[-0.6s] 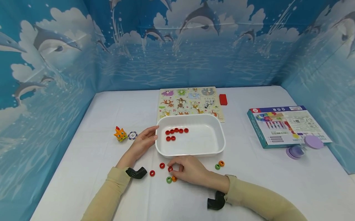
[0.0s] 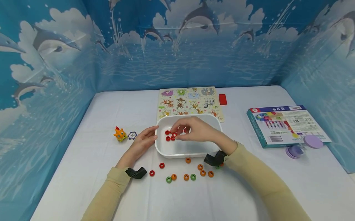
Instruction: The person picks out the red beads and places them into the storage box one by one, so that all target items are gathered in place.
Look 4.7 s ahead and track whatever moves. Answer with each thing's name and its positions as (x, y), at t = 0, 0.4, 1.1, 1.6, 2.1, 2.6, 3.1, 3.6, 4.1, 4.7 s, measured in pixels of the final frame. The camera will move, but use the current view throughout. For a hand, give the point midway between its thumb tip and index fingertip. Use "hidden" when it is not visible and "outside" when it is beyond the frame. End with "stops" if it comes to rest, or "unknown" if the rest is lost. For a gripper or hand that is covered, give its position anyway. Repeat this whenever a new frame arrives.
red bead: (162, 165) (162, 165) (162, 165) (162, 165) (162, 165) (162, 166) (164, 170) (178, 127) (182, 135) (182, 137)
orange bead: (174, 177) (174, 177) (174, 177) (174, 177) (173, 178) (173, 179) (172, 186) stops
right hand: (179, 136) (180, 132) (180, 133) (170, 156) (163, 172) (165, 167) (169, 171) (182, 129) (187, 134) (186, 131)

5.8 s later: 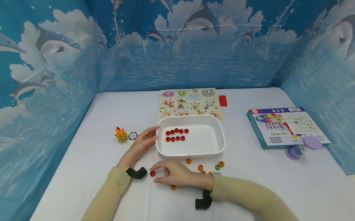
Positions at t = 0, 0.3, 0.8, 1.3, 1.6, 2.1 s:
red bead: (153, 174) (152, 173) (154, 174) (180, 146) (187, 135) (187, 137)
right hand: (158, 176) (156, 173) (159, 176) (185, 147) (192, 135) (192, 136)

